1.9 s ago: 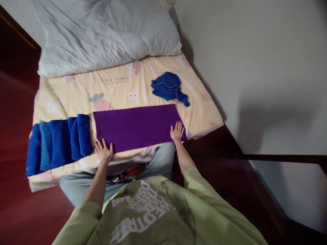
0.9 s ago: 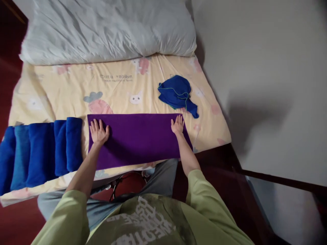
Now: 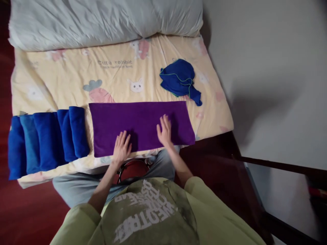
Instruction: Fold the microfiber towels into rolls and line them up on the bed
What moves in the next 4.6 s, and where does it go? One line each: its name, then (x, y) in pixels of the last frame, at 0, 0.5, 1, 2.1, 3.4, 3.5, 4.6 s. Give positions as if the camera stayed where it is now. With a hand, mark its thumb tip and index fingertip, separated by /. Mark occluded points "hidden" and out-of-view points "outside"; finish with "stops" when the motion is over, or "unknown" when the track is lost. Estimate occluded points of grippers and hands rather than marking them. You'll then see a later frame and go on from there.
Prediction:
left hand: (130, 144)/(130, 134) (131, 167)/(134, 156) (131, 168)/(135, 159) (135, 120)/(137, 120) (144, 100)/(145, 99) stops
right hand: (159, 125)/(162, 120) (148, 153)/(147, 156) (148, 147)/(147, 152) (148, 150)/(148, 153) (147, 152)/(146, 158) (148, 152)/(147, 158) (150, 149)/(149, 154)

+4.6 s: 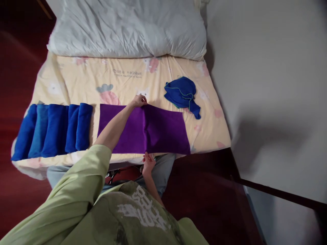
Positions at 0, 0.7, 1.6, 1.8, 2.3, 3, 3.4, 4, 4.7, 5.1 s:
purple microfiber towel: (145, 129) (147, 120) (119, 82) (115, 88) (107, 94) (107, 96) (108, 122) (122, 128) (126, 132) (129, 133)
left hand: (146, 104)/(146, 103) (125, 70)/(119, 68) unknown
right hand: (146, 151)/(144, 156) (188, 148)/(183, 148) unknown

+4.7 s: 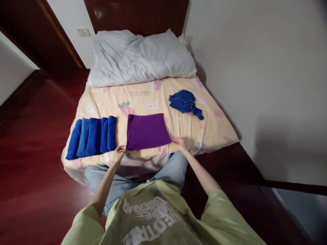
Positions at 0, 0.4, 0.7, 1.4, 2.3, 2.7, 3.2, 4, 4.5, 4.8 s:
purple microfiber towel: (147, 131) (148, 134) (148, 134) (146, 138) stops
left hand: (127, 147)/(125, 146) (129, 152)/(128, 153) (127, 152)/(126, 154) (126, 159)/(125, 160) (126, 161)/(125, 162) (125, 157)/(125, 158) (132, 125)/(133, 124) (129, 123)/(130, 124) (132, 122)/(133, 121) (143, 133)/(141, 128)
right hand: (169, 140)/(173, 139) (168, 147)/(171, 148) (170, 148)/(171, 149) (168, 151)/(168, 151) (172, 153)/(172, 154) (174, 150)/(172, 151) (162, 120)/(158, 119) (164, 120)/(161, 119) (160, 119)/(159, 118) (148, 131)/(149, 125)

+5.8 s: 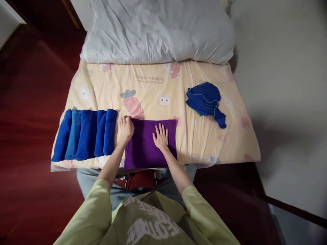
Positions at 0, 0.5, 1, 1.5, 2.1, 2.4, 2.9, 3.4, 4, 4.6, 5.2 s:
left hand: (132, 123)/(133, 118) (144, 129)/(141, 121) (137, 162)/(141, 152) (127, 157)/(133, 151) (130, 121)/(130, 121) (128, 118)/(128, 118) (130, 122)/(130, 122) (132, 125)/(131, 124) (130, 136)/(131, 135) (128, 122)/(128, 121) (129, 116)/(129, 116)

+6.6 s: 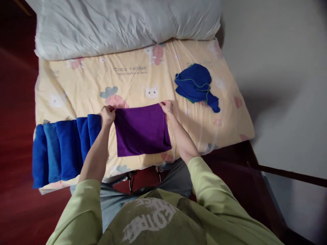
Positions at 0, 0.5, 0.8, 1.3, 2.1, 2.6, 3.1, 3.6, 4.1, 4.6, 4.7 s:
left hand: (115, 109)/(114, 108) (126, 118)/(122, 111) (128, 118)/(121, 110) (117, 130)/(114, 124) (119, 159)/(117, 157) (122, 156)/(121, 149) (121, 118)/(116, 111) (134, 119)/(131, 110) (128, 162)/(132, 152) (119, 162)/(124, 157) (119, 162)/(124, 158)
right hand: (159, 103)/(160, 103) (166, 140)/(167, 140) (169, 148)/(170, 147) (171, 151)/(170, 147) (170, 150)/(172, 149) (169, 146)/(169, 142) (153, 112)/(155, 106) (153, 116)/(154, 108) (164, 154)/(159, 148) (172, 147)/(167, 145) (171, 146)/(167, 144)

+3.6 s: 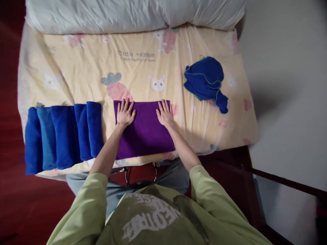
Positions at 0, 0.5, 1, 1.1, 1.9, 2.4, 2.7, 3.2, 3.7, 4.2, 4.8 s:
left hand: (137, 112)/(134, 101) (127, 156)/(131, 146) (118, 155)/(123, 151) (118, 155)/(123, 151) (115, 142)/(115, 142) (115, 146)/(115, 145) (116, 145)/(115, 144) (123, 153)/(125, 143) (119, 161)/(127, 152) (117, 155)/(117, 151) (117, 146)/(116, 144)
right hand: (157, 110)/(159, 102) (165, 151)/(160, 144) (174, 144)/(169, 142) (173, 143)/(169, 141) (172, 137)/(177, 140) (172, 138)/(177, 142) (171, 138)/(178, 142) (171, 144)/(166, 140) (174, 150)/(167, 146) (174, 146)/(172, 145) (173, 140)/(176, 144)

